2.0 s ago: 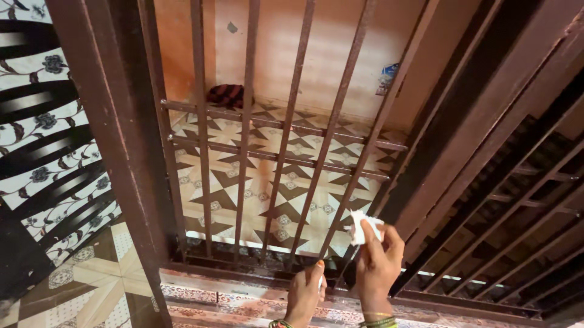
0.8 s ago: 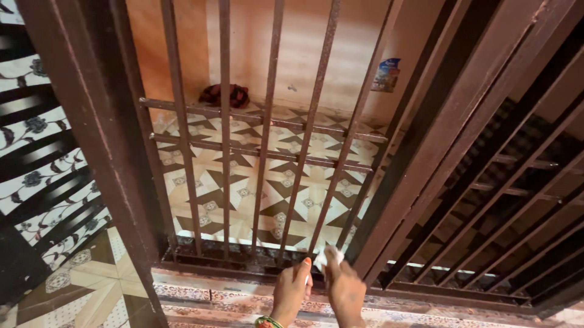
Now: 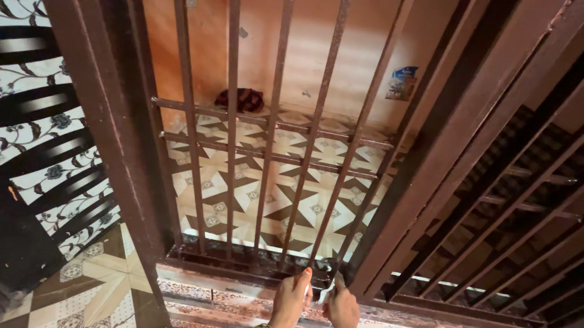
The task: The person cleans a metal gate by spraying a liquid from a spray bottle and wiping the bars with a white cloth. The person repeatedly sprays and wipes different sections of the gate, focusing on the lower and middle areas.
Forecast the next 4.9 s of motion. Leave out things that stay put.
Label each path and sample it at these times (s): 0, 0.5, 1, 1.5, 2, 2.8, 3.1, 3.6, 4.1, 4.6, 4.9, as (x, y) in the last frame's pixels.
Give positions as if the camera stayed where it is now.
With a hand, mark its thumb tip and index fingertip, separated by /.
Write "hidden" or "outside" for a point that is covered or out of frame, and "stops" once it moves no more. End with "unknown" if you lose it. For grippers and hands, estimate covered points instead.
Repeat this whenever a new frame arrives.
white cloth: (328, 290) (333, 288) (338, 275) (330, 272) (328, 286) (328, 288) (359, 287) (372, 253) (387, 240) (371, 289) (373, 260)
small clear spray bottle: (307, 291) (316, 295) (310, 301) (311, 293) (306, 296) (309, 310) (323, 313) (342, 306) (348, 297) stops
left hand: (308, 269)/(309, 295) (315, 274)/(318, 300) (308, 280)/(312, 307) (309, 273)/(313, 297) (305, 277)/(308, 303) (308, 289)/(312, 315) (321, 292)/(327, 319) (339, 288)/(345, 313) (344, 277)/(351, 302) (343, 275)/(350, 292) (342, 277)/(348, 299)
right hand: (334, 289)/(334, 273) (330, 294)/(336, 276) (341, 269)/(332, 276) (325, 269)/(335, 273) (326, 296)/(331, 279) (327, 301)/(330, 282) (358, 299)/(358, 279) (379, 267)/(383, 263) (386, 250)/(392, 252) (354, 311)/(355, 302) (389, 277)/(384, 272)

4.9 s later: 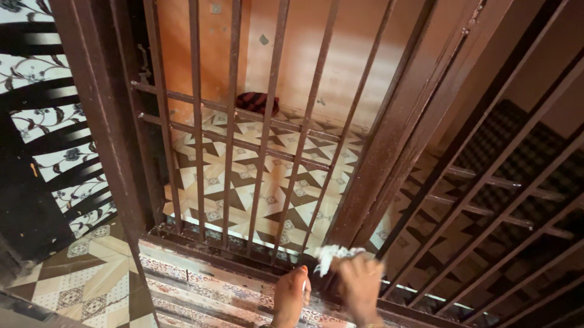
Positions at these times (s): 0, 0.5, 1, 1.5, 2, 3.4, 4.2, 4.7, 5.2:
white cloth: (334, 255) (341, 280) (355, 221) (344, 272) (349, 266) (343, 242) (347, 236) (367, 216) (341, 275)
small clear spray bottle: (304, 287) (320, 283) (323, 276) (323, 278) (333, 276) (332, 272) (356, 276) (360, 296) (372, 303)
left hand: (303, 268)/(307, 289) (319, 263)/(322, 284) (322, 257)/(326, 279) (324, 260)/(326, 282) (333, 249)/(339, 269) (324, 252)/(342, 253) (342, 259)/(347, 244) (357, 231)/(361, 224) (334, 289)/(337, 278)
right hand: (347, 273)/(342, 266) (324, 296)/(325, 286) (356, 232)/(352, 223) (340, 290)/(335, 278) (336, 281)/(334, 271) (338, 271)/(345, 253) (351, 270)/(391, 250) (356, 283)/(380, 259) (363, 303)/(381, 269)

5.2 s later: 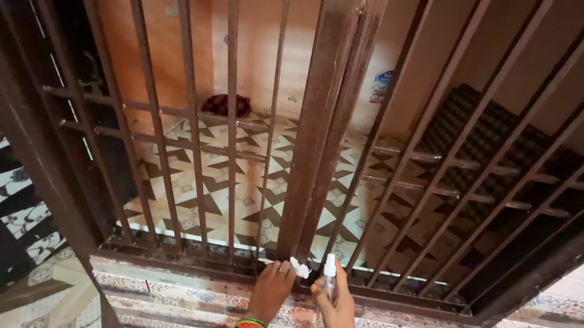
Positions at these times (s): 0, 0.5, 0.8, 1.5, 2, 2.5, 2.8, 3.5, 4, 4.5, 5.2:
white cloth: (296, 267) (301, 203) (294, 242) (309, 197) (303, 256) (294, 289) (306, 227) (315, 219) (307, 211) (292, 264) (302, 229)
small clear spray bottle: (327, 290) (333, 283) (332, 279) (341, 287) (337, 293) (337, 295) (335, 291) (326, 289) (329, 287) (326, 294) (343, 280)
left hand: (289, 281)/(292, 270) (301, 221)/(301, 210) (294, 259)/(297, 253) (303, 217)/(311, 197) (299, 270)/(300, 263) (287, 300)/(291, 295) (298, 241)/(302, 233) (305, 235)/(306, 230) (303, 227)/(305, 220) (287, 276)/(290, 268) (300, 245)/(302, 238)
right hand: (318, 291)/(335, 257) (327, 279)/(341, 249) (316, 286)/(344, 250) (336, 276)/(360, 244) (336, 282)/(353, 256) (333, 289)/(348, 263) (322, 287)/(345, 259) (314, 291)/(341, 252) (320, 282)/(354, 251) (316, 297)/(354, 266) (333, 279)/(361, 240)

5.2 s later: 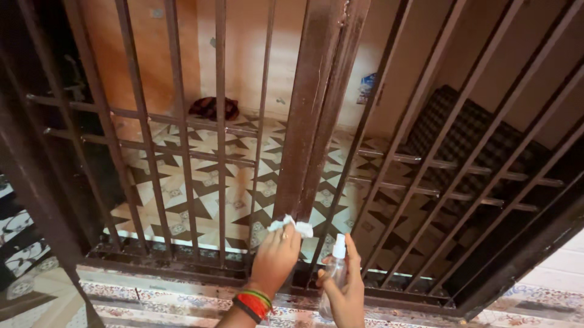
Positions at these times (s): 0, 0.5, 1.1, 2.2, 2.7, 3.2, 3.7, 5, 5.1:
white cloth: (292, 227) (306, 181) (301, 229) (290, 275) (289, 254) (301, 220) (295, 241) (296, 235) (293, 251)
small clear spray bottle: (333, 275) (332, 280) (342, 292) (343, 304) (348, 308) (345, 311) (350, 314) (335, 280) (338, 282)
left hand: (290, 242)/(292, 235) (304, 201)/(304, 189) (298, 245)/(300, 239) (285, 293)/(299, 278) (276, 267)/(284, 252) (295, 232)/(307, 216) (283, 252)/(297, 236) (297, 250)/(300, 239) (293, 265)/(295, 255)
right hand: (324, 275)/(350, 236) (322, 288)/(345, 242) (336, 302)/(355, 258) (335, 317)/(352, 273) (340, 321)/(356, 275) (339, 323)/(353, 278) (341, 325)/(357, 277) (328, 293)/(341, 252) (329, 296)/(343, 253)

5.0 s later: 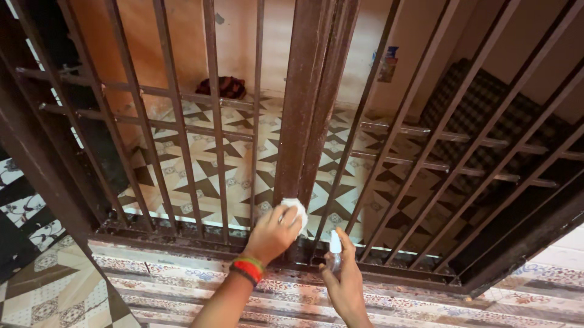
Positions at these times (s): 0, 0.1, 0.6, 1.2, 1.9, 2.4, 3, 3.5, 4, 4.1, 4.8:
white cloth: (295, 212) (292, 228) (314, 177) (298, 232) (296, 224) (292, 247) (300, 214) (299, 229) (306, 207) (300, 220) (296, 243)
small clear spray bottle: (334, 257) (337, 258) (341, 273) (350, 281) (349, 288) (352, 283) (351, 280) (356, 281) (355, 281) (359, 282) (358, 292)
left hand: (295, 227)/(298, 217) (292, 241)/(294, 232) (306, 194)/(317, 175) (298, 246)/(307, 228) (308, 243)/(308, 224) (303, 262)/(309, 246) (313, 231)/(310, 224) (308, 246)/(308, 235) (319, 224)/(318, 212) (315, 232)/(313, 223) (308, 253)/(306, 247)
right hand: (327, 269)/(340, 230) (328, 272)/(343, 231) (332, 286)/(347, 243) (341, 294)/(354, 253) (339, 296)/(357, 259) (345, 291)/(370, 250) (344, 291)/(361, 250) (344, 291)/(360, 248) (346, 288)/(363, 249) (348, 289)/(367, 249) (348, 302)/(364, 262)

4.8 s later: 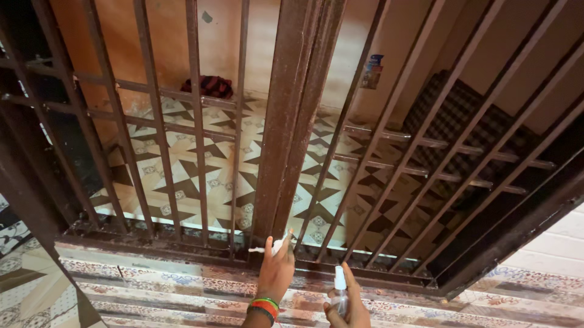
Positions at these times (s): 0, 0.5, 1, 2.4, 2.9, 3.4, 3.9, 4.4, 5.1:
white cloth: (277, 246) (281, 257) (306, 220) (319, 198) (317, 201) (314, 203) (304, 230) (303, 238) (302, 229)
small clear spray bottle: (339, 295) (337, 295) (333, 299) (350, 263) (350, 233) (340, 252) (351, 261) (355, 262) (354, 265)
left hand: (289, 255)/(288, 249) (288, 267)/(287, 265) (302, 220)/(302, 202) (320, 197)/(311, 188) (319, 201)/(308, 194) (317, 203)/(308, 198) (306, 231)/(301, 230) (306, 237)/(300, 236) (304, 232)/(298, 232)
right hand: (329, 305)/(346, 265) (325, 305)/(343, 261) (322, 307)/(339, 269) (337, 276)/(357, 236) (336, 243)/(360, 206) (327, 259)/(348, 228) (339, 270)/(359, 236) (345, 273)/(361, 235) (346, 280)/(353, 240)

